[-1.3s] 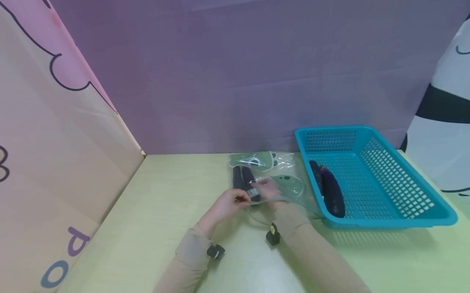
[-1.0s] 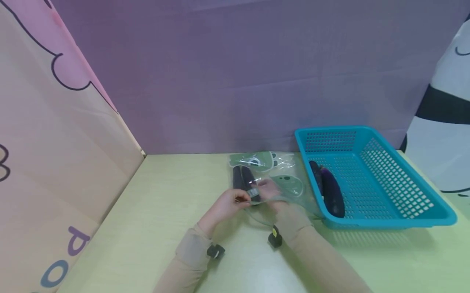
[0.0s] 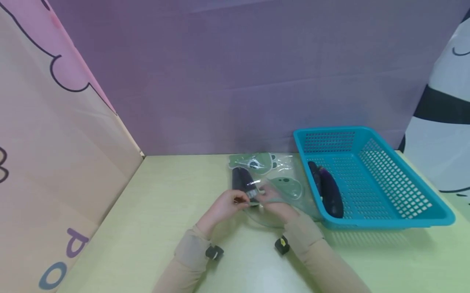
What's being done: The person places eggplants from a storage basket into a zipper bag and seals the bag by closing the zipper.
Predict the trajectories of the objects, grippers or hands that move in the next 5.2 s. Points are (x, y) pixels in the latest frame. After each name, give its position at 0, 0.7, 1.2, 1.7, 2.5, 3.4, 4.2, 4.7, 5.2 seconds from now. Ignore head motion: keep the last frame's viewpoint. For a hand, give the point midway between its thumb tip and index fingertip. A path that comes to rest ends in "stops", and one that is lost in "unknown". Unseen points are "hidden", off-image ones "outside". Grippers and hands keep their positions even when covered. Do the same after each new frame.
right hand: (258, 192) (260, 198) (262, 200) (260, 207) (261, 209) (265, 203) (272, 195) (276, 192) (283, 187)

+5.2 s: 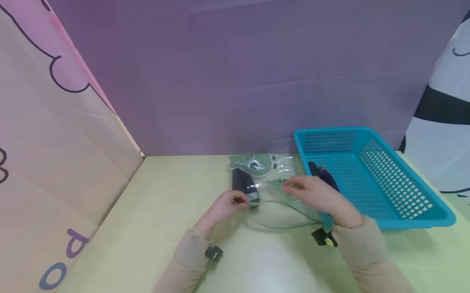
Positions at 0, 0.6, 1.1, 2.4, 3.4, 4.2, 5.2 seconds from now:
right hand: (283, 187) (291, 181) (299, 174) (319, 160) (322, 163) (332, 164) (332, 175)

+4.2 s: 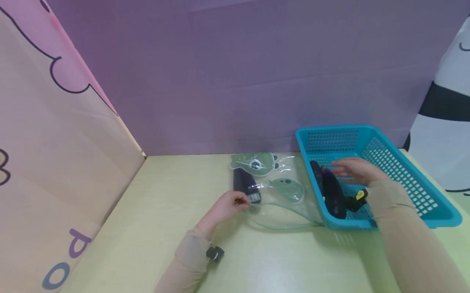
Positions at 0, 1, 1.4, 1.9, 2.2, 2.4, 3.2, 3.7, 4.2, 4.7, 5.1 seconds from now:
dark purple eggplant: (333, 193) (333, 193) (333, 193) (333, 193) (333, 193) (333, 193) (333, 193) (334, 192) (335, 189) (335, 179) (335, 174)
right hand: (334, 163) (335, 174) (336, 179) (336, 181) (337, 183) (336, 185) (334, 188) (336, 188) (336, 183) (336, 173) (336, 167)

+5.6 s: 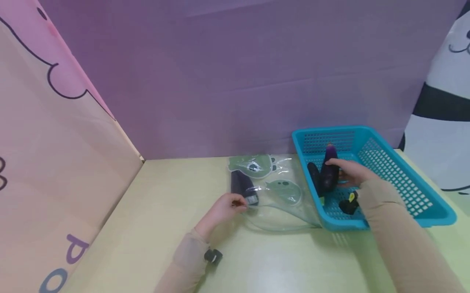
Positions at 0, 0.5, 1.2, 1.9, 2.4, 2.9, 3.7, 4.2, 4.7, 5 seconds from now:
dark purple eggplant: (330, 170) (329, 171) (327, 167) (327, 163) (329, 160) (331, 157) (319, 151) (311, 154) (305, 161) (301, 166)
right hand: (331, 163) (329, 163) (326, 159) (327, 154) (328, 152) (331, 147) (321, 140) (312, 144) (304, 150) (301, 155)

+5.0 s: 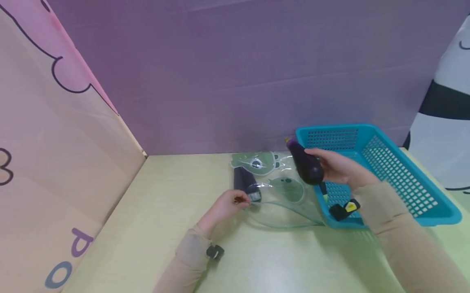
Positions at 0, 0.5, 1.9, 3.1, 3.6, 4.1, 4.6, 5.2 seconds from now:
dark purple eggplant: (305, 164) (302, 172) (295, 206) (299, 226) (297, 232) (286, 233) (285, 227) (282, 220)
right hand: (305, 153) (300, 161) (286, 190) (287, 208) (286, 215) (278, 218) (278, 215) (281, 207)

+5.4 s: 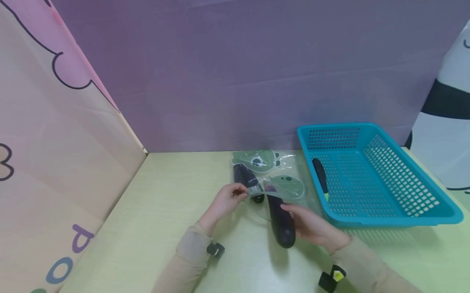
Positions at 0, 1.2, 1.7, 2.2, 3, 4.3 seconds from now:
dark purple eggplant: (281, 216) (272, 201) (272, 198) (271, 195) (269, 192) (266, 186)
right hand: (279, 206) (279, 192) unknown

